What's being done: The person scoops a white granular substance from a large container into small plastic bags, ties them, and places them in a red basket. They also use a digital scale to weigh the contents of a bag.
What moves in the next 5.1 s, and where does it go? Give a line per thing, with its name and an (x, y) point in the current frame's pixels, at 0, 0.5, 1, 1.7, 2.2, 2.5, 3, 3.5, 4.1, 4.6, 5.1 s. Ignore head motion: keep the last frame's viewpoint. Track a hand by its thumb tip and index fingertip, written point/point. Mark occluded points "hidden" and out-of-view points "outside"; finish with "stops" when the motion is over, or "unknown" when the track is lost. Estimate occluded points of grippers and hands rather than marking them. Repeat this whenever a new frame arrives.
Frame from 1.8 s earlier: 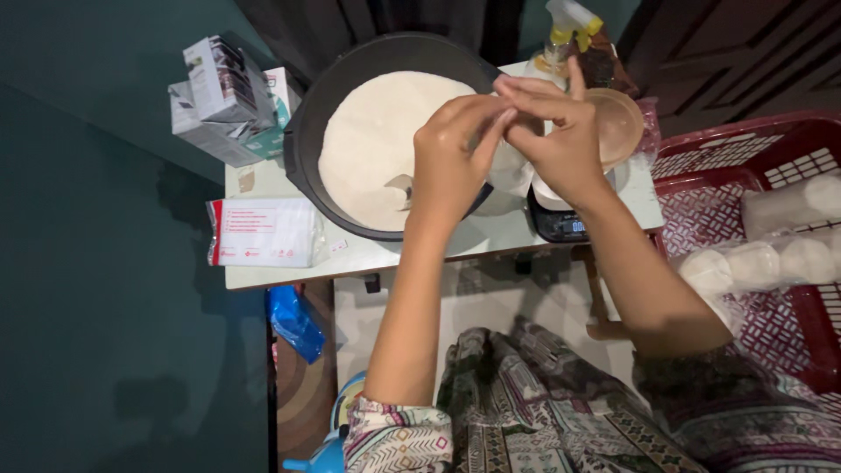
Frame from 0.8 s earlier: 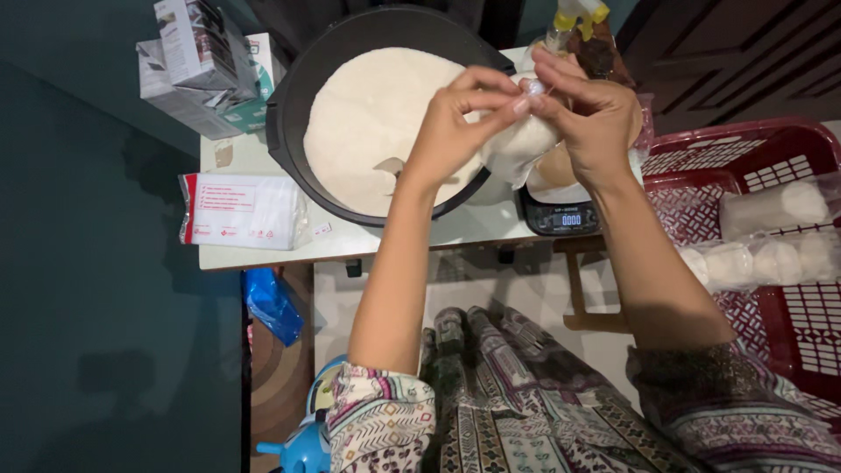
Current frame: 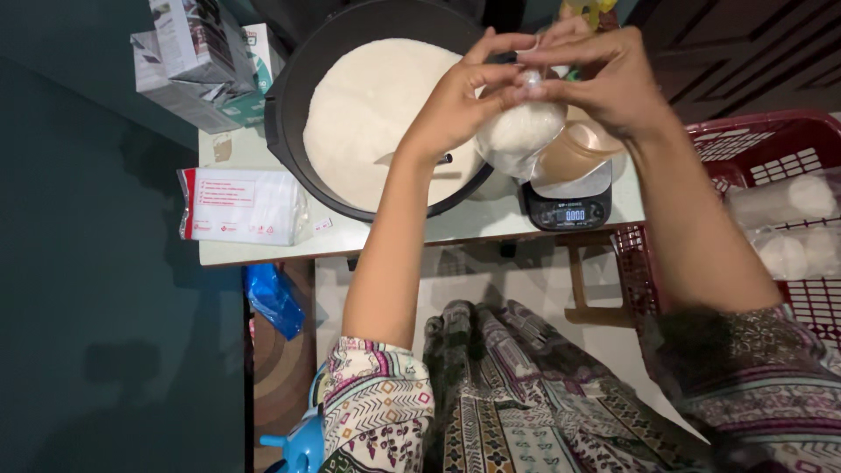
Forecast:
tied plastic bag of white granules: (520, 129) (518, 104) (530, 113) (552, 126) (562, 122) (611, 156) outside outside (726, 194) (727, 215) (727, 215)
open plastic bag of white granules: (783, 202) (783, 202) (783, 202) (783, 202) (783, 202) (783, 202) (783, 202) (783, 202) (783, 202) outside outside
left hand: (527, 98)/(531, 91) (518, 75)/(514, 69) (529, 93)/(528, 86) (538, 109)/(543, 74) (566, 184)/(529, 95) (583, 183)/(582, 117) (803, 246)/outside (758, 278)/(739, 225) (726, 277)/(712, 231) (742, 259)/(723, 216) (792, 244)/(783, 201)
right hand: (526, 100)/(524, 68) (546, 81)/(530, 59) (528, 118)/(541, 77) (548, 101)/(555, 80) (537, 147)/(581, 71) (582, 186)/(631, 109) (831, 252)/outside outside (739, 191)/(743, 182) outside outside

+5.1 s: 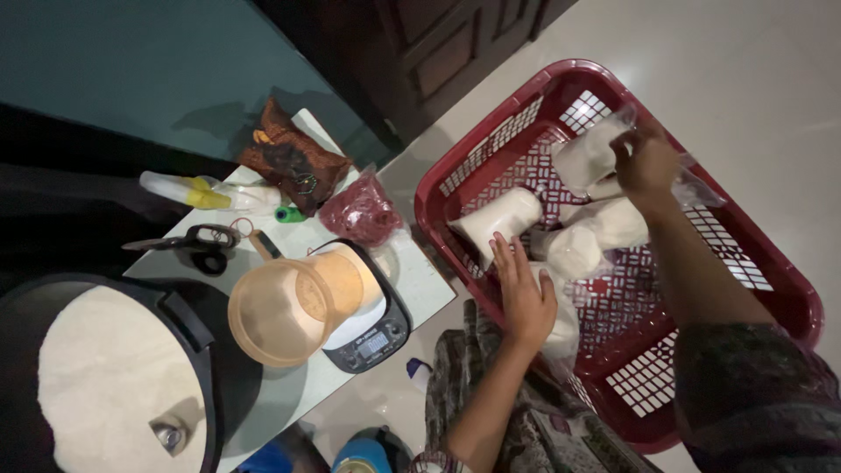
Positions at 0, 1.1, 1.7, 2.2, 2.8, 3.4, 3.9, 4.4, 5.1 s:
open plastic bag of white granules: (591, 155) (555, 176) (262, 297) (220, 350) (200, 374) (210, 380) (212, 383) (204, 389) (175, 432)
left hand: (544, 272)/(511, 237) (477, 308)/(448, 254) (296, 443)/(97, 428) (345, 338)/(226, 369) (346, 322)/(235, 368) (355, 319)/(250, 358) (360, 317)/(256, 344) (366, 316)/(289, 328) (354, 330)/(266, 333)
right hand: (618, 149)/(620, 146) (595, 196)/(591, 190) outside (113, 472)/outside (134, 469)/outside (159, 430)/(167, 429) (182, 409)/(190, 405) (176, 382)/(184, 375) (170, 398)/(182, 392)

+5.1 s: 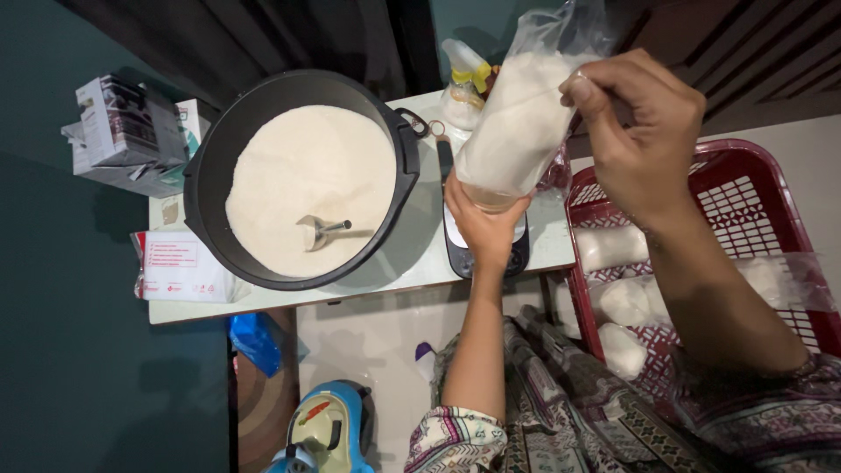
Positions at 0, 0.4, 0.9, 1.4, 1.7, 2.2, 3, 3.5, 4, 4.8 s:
open plastic bag of white granules: (518, 124) (513, 131) (483, 149) (489, 161) (494, 154) (494, 154) (494, 154) (494, 154) (513, 156) (508, 159)
metal scoop: (317, 231) (317, 231) (317, 231) (317, 231) (317, 231) (317, 231) (317, 231) (317, 231) (317, 231) (343, 225)
left hand: (533, 192)/(456, 161) (536, 189)/(455, 161) (528, 187)/(452, 160) (528, 191)/(449, 159) (443, 177)/(446, 156) (440, 175)/(453, 161) (364, 171)/(361, 138) (367, 164)/(366, 140) (484, 134)/(489, 129) (285, 181)/(283, 170)
right hand: (577, 78)/(574, 84) (547, 99)/(550, 101) (501, 174)/(496, 162) (523, 191)/(524, 182) (555, 141)/(541, 130) (535, 165)/(527, 143) (625, 90)/(632, 54) (614, 83)/(625, 55) (552, 117)/(549, 80) (366, 224)/(365, 212)

